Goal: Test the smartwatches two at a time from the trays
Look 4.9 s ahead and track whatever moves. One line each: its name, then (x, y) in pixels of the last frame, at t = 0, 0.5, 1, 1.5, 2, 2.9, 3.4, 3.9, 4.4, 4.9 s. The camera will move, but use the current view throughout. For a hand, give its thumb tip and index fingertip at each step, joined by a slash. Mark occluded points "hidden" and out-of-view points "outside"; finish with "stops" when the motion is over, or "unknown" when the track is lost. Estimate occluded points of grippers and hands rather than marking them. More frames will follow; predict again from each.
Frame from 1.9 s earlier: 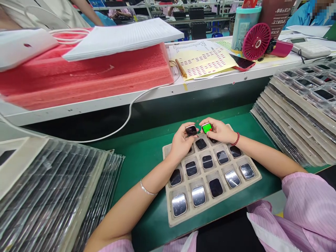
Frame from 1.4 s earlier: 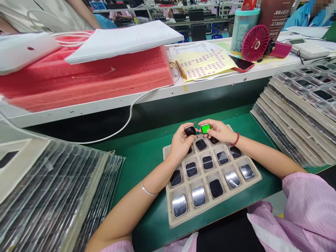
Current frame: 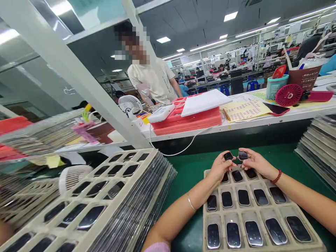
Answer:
square black-screen smartwatch: (243, 155) (247, 150) (246, 158) (244, 158) (244, 158) (244, 158) (244, 157) (244, 159) stops
left hand: (234, 160)/(230, 153) (222, 148)/(233, 154) (236, 167)/(234, 157) (234, 168)/(234, 156) (235, 164)/(234, 154) (235, 161)/(233, 153) (235, 165)/(234, 155) (234, 166)/(235, 156) (234, 163)/(235, 157) (236, 163)/(235, 158)
right hand: (242, 161)/(239, 150) (249, 146)/(241, 152) (242, 164)/(239, 155) (243, 164)/(238, 156) (243, 165)/(238, 155) (242, 163)/(238, 155) (244, 164)/(238, 154) (244, 165)/(238, 156) stops

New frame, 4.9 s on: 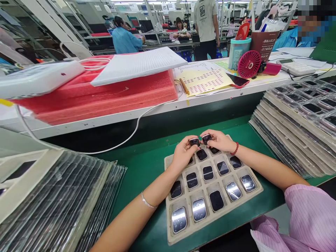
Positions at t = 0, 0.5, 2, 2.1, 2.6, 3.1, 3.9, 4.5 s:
square black-screen smartwatch: (194, 142) (195, 141) (188, 137) (197, 141) (192, 141) (179, 134) (175, 138) (170, 143)
square black-screen smartwatch: (206, 139) (208, 138) (194, 203) hidden hidden (207, 125) (213, 126) (222, 127)
left hand: (199, 144)/(198, 138) (198, 143)/(198, 136) (194, 140)/(193, 129) (200, 144)/(200, 134) (197, 144)/(198, 135) (183, 143)/(185, 126) unknown
right hand: (207, 143)/(201, 137) (206, 143)/(203, 138) (206, 208)/(181, 181) unknown

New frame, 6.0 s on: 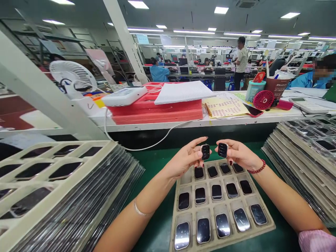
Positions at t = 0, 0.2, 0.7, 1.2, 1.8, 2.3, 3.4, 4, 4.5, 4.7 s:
square black-screen smartwatch: (223, 150) (219, 154) (219, 153) (218, 153) (217, 153) (214, 160) (189, 178) stops
square black-screen smartwatch: (199, 172) (199, 172) (199, 172) (199, 172) (199, 172) (199, 172) hidden (203, 160) (207, 147) (208, 151)
square black-screen smartwatch: (212, 172) (212, 172) (212, 172) (212, 172) (212, 172) (212, 172) hidden (216, 156) (219, 147) (218, 150)
left hand: (205, 153)/(208, 139) (206, 153)/(208, 141) (207, 153)/(209, 143) (207, 152)/(209, 144) (208, 158)/(207, 148) (202, 156)/(204, 153) (173, 185)/(179, 173) (208, 158)/(203, 155) (208, 148)/(206, 139) (209, 149)/(208, 144)
right hand: (226, 153)/(217, 144) (221, 157)/(213, 148) (221, 157)/(212, 147) (217, 158)/(212, 147) (217, 160)/(210, 149) (211, 162)/(208, 160) (191, 167)/(190, 169) (213, 158)/(215, 155) (220, 149)/(216, 145) (219, 151)/(215, 149)

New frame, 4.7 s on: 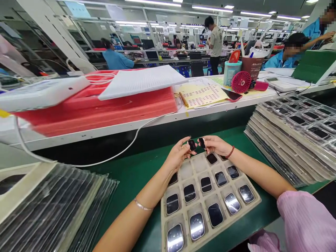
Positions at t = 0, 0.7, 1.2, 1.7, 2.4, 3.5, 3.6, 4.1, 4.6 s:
square black-screen smartwatch: (192, 145) (189, 145) (189, 146) (190, 147) (190, 147) (189, 146) (189, 146) (185, 146) (174, 181)
square black-screen smartwatch: (202, 143) (203, 142) (203, 144) (203, 145) (203, 145) (204, 145) (203, 146) (201, 145) (202, 173)
left hand: (192, 144)/(191, 137) (193, 148)/(193, 141) (195, 148)/(194, 142) (195, 147)/(193, 143) (194, 147)/(193, 142) (191, 149)/(193, 141) (190, 151)/(192, 140) (190, 153)/(187, 137) (175, 171)/(183, 165)
right hand: (202, 143)/(199, 142) (201, 146)/(197, 139) (200, 148)/(197, 142) (200, 149)/(197, 142) (199, 147)/(196, 144) (202, 149)/(198, 145) (202, 151)/(198, 146) (205, 151)/(196, 140) (198, 164)/(193, 169)

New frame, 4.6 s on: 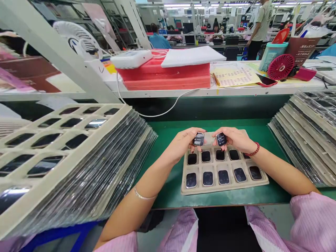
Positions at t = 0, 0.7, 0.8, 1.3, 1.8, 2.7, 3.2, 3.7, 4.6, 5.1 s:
square black-screen smartwatch: (198, 139) (202, 145) (202, 145) (200, 146) (200, 150) (204, 142) stops
square black-screen smartwatch: (221, 139) (217, 143) (216, 141) (216, 144) (217, 143) (218, 139) (217, 138) (218, 140) (216, 139) (214, 139)
left hand: (201, 131)/(205, 133) (204, 145)/(206, 139) (205, 151)/(206, 138) (204, 146)/(205, 140) (205, 147)/(206, 144) (208, 142)/(209, 138) (209, 145)/(206, 135) (207, 145)/(208, 138) (206, 147)/(206, 135) (207, 146)/(205, 136)
right hand: (218, 133)/(213, 137) (215, 142)/(210, 141) (216, 146)/(209, 139) (214, 146)/(208, 144) (216, 141)/(211, 142) (216, 138)/(212, 139) (217, 144)/(210, 134) (217, 143)/(210, 136) stops

